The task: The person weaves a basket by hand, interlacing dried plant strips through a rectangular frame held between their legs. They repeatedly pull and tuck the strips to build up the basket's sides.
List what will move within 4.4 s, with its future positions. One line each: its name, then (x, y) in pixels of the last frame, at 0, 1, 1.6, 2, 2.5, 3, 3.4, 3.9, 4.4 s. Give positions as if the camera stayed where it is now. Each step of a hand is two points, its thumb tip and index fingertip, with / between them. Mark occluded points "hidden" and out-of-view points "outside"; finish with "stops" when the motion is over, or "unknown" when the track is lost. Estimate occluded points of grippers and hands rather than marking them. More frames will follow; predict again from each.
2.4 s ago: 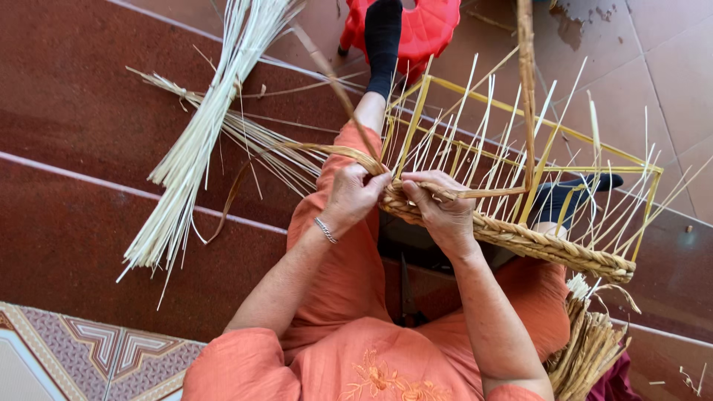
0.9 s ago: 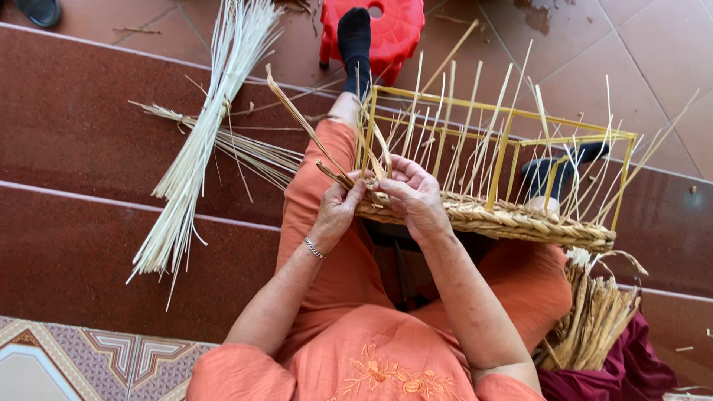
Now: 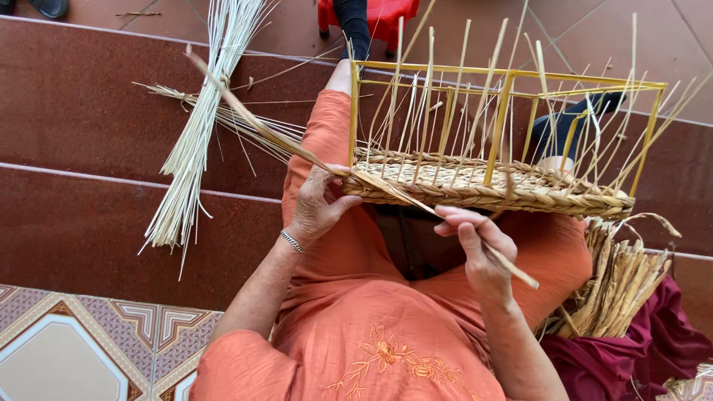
woven basket with yellow rectangular frame: (492, 162) (498, 162) (501, 163) (502, 161) (498, 162) (497, 162) (492, 163) (493, 165) (456, 162)
left hand: (360, 199)/(347, 171) (374, 171)/(371, 146) (368, 183)/(374, 159) (383, 171)/(381, 158) (374, 178)/(371, 174) (371, 162)/(369, 151) (367, 144)/(366, 148) (371, 181)/(372, 164) (333, 174)/(330, 169)
right hand: (464, 225)/(451, 220) (542, 348)/(486, 336) (390, 166)/(389, 148) (385, 187)/(380, 174) (394, 168)/(395, 166) (390, 190)/(395, 174) (387, 174)/(386, 163) (389, 183)/(391, 174) (470, 213)/(481, 223)

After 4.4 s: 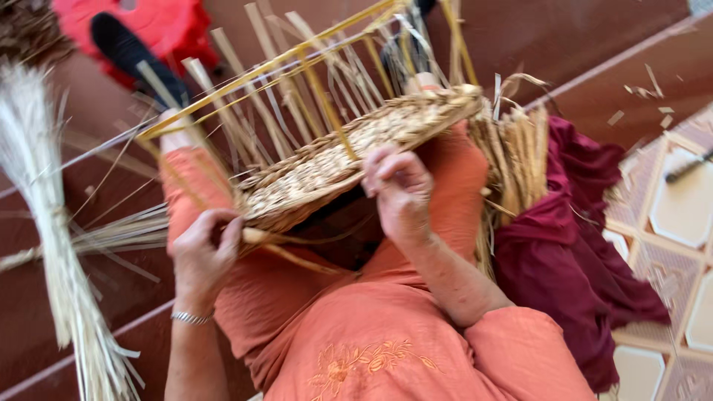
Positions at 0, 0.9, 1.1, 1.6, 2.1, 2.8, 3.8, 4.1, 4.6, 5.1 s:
woven basket with yellow rectangular frame: (340, 134) (356, 124) (363, 124) (366, 121) (371, 119) (362, 122) stops
long tan dried plant strip: hidden (530, 70) (419, 138) (403, 187) (406, 187) (413, 188) (417, 199) (416, 197) (412, 166) hidden
left hand: (239, 220)/(234, 217) (249, 218)/(241, 211) (260, 222)/(252, 219) (273, 230)/(268, 230) (272, 192)/(258, 173) (298, 225)/(294, 200) (282, 188)/(275, 164) (298, 190)/(299, 182) (323, 222)/(309, 205) (308, 199)/(308, 171)
right hand: (373, 176)/(387, 179) (532, 81)/(535, 85) (378, 133)/(372, 132) (291, 207)/(304, 201) (314, 243)/(327, 222) (309, 183)/(300, 180) (340, 199)/(349, 190) (362, 209)/(365, 198) (323, 188)/(331, 180) (344, 168)/(358, 177)

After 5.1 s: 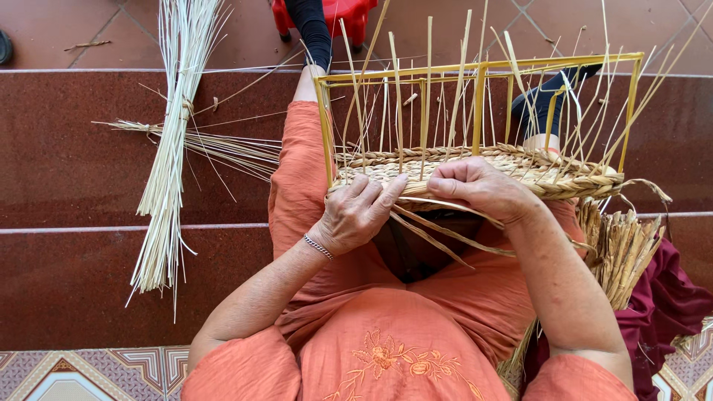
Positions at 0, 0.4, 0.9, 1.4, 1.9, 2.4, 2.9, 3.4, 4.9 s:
woven basket with yellow rectangular frame: (474, 150) (472, 150) (470, 150) (470, 149) (469, 151) (471, 150) (469, 151) (462, 149) (455, 151)
left hand: (386, 197)/(403, 173) (379, 207)/(386, 196) (382, 215)/(387, 205) (378, 187)/(369, 183) (383, 173)/(376, 151) (379, 207)/(396, 185) (404, 189)/(401, 178) (377, 198)/(374, 194) (366, 193)/(366, 187)
right hand: (432, 185)/(437, 199) (416, 195)/(422, 179) (396, 194)/(403, 185) (398, 199)/(416, 199) (414, 233)/(427, 212) (433, 195)/(428, 185) (446, 186)/(450, 183) (402, 195)/(424, 192) outside/(707, 65)

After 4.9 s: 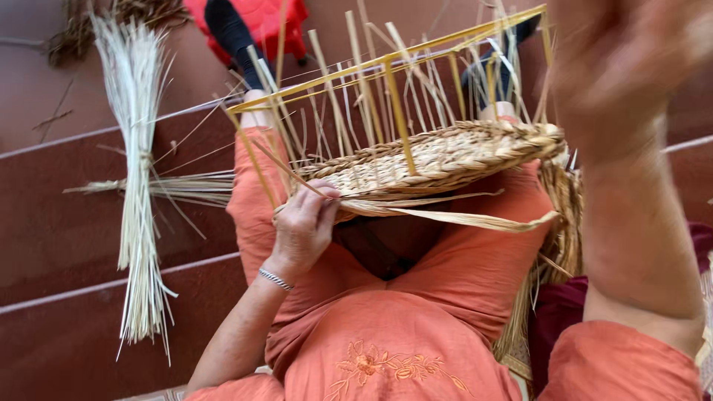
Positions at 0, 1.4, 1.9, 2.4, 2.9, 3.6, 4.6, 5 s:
left hand: (334, 200)/(331, 195) (360, 179)/(365, 169) (359, 190)/(370, 171) (387, 213)/(371, 201) (367, 184)/(368, 167) (363, 174)/(348, 140) (395, 201)/(383, 187) (374, 201)/(376, 198)
right hand: outside/(601, 6) (411, 203)/(410, 195) (413, 206)/(411, 196) (418, 171)/(416, 165) (426, 165)/(428, 174) (398, 197)/(411, 180) (419, 183)/(420, 178) (396, 180)/(411, 173)

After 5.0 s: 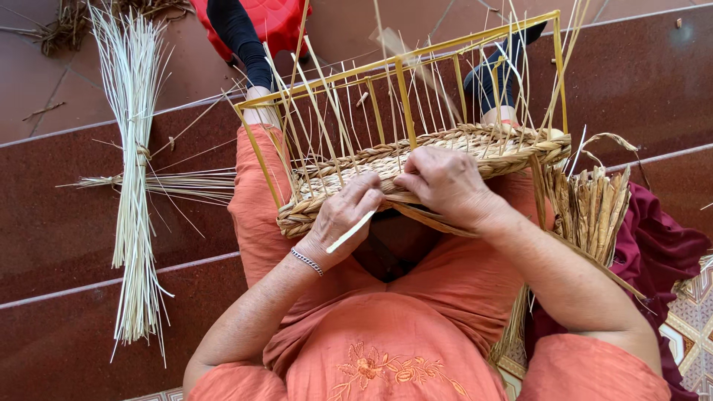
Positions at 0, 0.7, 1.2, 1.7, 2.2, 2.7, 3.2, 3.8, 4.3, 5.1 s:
left hand: (374, 201)/(376, 199) (387, 178)/(365, 137) (385, 190)/(397, 165) (412, 191)/(402, 182) (388, 200)/(389, 195) (389, 168)/(385, 161) (392, 173)/(357, 131) (382, 188)/(399, 162) (402, 179)/(398, 178) (398, 170)/(397, 171)
right hand: (397, 180)/(412, 174) (424, 207)/(425, 196) (446, 176)/(442, 163) (448, 176)/(465, 166) (416, 179)/(453, 156) (444, 186)/(452, 185) (448, 190)/(442, 180) (499, 216)/(509, 206) (666, 202)/(697, 182) (405, 129)/(392, 117)

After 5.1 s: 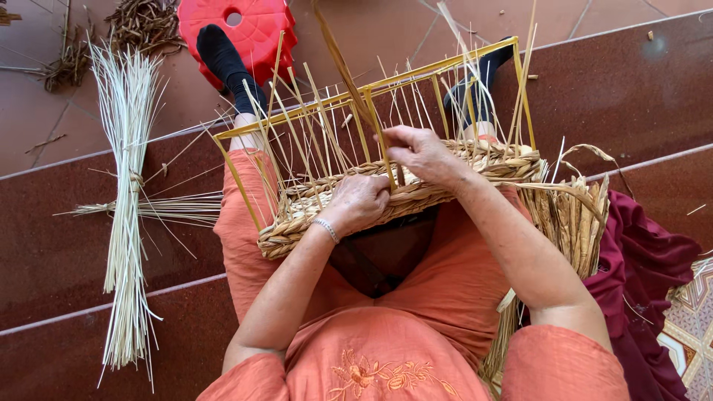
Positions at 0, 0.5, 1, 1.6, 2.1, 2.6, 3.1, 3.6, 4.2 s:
woven basket with yellow rectangular frame: (390, 158) (397, 161) (386, 162) (381, 162) (389, 165) (379, 162) (369, 163) (362, 163) (337, 162)
left hand: (386, 187)/(386, 189) (261, 211)/(255, 205) (235, 173)/(240, 178) (232, 169)/(227, 168) (317, 229)/(301, 194) (305, 223)/(293, 191) (395, 178)/(377, 186) (375, 195)/(376, 173) (343, 217)/(358, 206)
right hand: (392, 148)/(379, 136) (422, 171)/(414, 158) (444, 161)/(440, 178) (462, 181)/(433, 190) (478, 198)/(452, 203) (596, 203)/(570, 216) (418, 230)/(426, 208) (409, 268)/(416, 240) (535, 224)/(541, 223)

